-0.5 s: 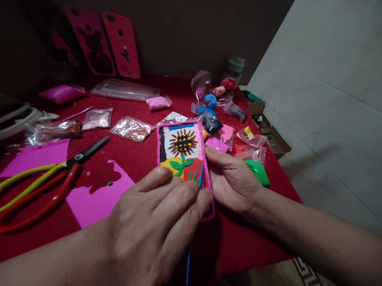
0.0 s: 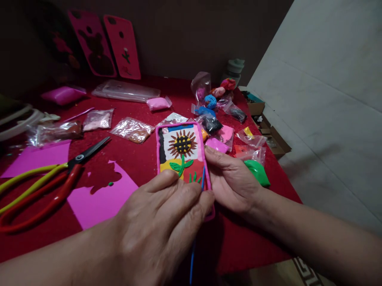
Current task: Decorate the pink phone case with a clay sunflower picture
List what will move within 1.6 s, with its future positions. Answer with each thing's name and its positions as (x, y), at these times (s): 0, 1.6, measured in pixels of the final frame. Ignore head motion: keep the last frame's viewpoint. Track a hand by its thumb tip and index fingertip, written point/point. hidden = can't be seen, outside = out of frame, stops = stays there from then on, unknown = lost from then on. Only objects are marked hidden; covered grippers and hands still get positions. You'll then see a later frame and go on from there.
right hand: (196, 151)/(196, 144) (197, 150)/(188, 142)

